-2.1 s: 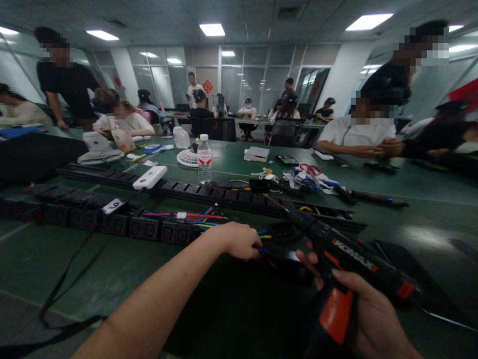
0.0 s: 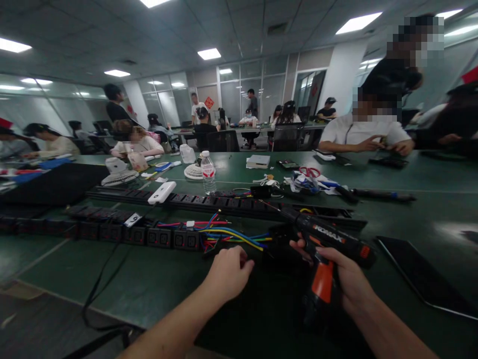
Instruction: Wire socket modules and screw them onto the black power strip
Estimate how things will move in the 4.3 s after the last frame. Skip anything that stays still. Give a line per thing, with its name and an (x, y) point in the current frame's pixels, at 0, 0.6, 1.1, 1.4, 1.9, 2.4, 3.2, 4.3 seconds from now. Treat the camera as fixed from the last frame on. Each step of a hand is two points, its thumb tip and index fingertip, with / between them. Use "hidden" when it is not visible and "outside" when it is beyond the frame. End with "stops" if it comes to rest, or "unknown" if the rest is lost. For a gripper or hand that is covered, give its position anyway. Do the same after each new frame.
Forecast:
black terminal module: (281, 253) (281, 253) (282, 274) (280, 274) (279, 274) (281, 270) (279, 266) (281, 258)
blue and yellow wires: (239, 236) (238, 242) (238, 244) (237, 243) (237, 244) (246, 246) (224, 234) (223, 235)
left hand: (251, 256)/(249, 257) (259, 251)/(254, 253) (264, 261)/(255, 252) (262, 260)/(253, 250) (261, 262)/(251, 253) (246, 248)/(245, 243) (254, 259)/(257, 262) (255, 250)/(261, 250)

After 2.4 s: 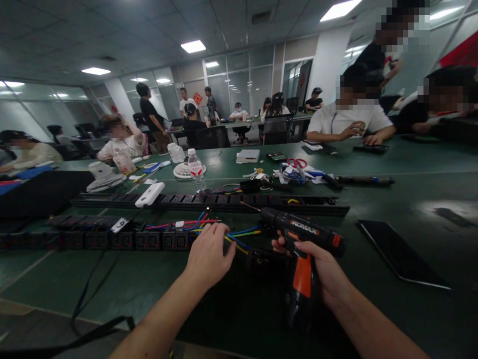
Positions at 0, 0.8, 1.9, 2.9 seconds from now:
black terminal module: (266, 261) (265, 258) (267, 249) (268, 246)
blue and yellow wires: (233, 241) (212, 231) stops
left hand: (233, 243)/(232, 238) (242, 253)/(246, 255) (243, 244)/(250, 244) (248, 241)/(257, 231)
right hand: (293, 242)/(283, 235) (294, 239)/(283, 232) (294, 236)/(286, 228) (292, 233)/(284, 223)

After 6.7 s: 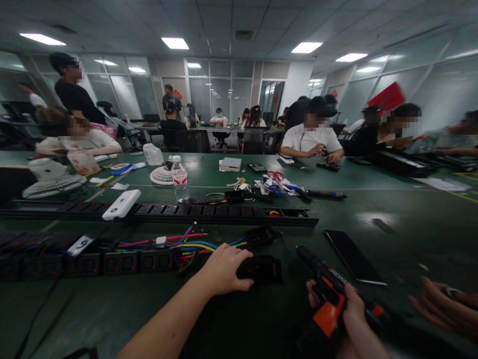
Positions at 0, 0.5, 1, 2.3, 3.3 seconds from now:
black and orange cordless screwdriver: (336, 294) (333, 290) (329, 284) (332, 274) (332, 274)
blue and yellow wires: (203, 245) (203, 245) (203, 245) (213, 255) (214, 258)
left hand: (250, 284)/(252, 258) (252, 283)/(252, 257) (251, 284)/(251, 257) (239, 262)/(234, 263) (238, 263)/(230, 263)

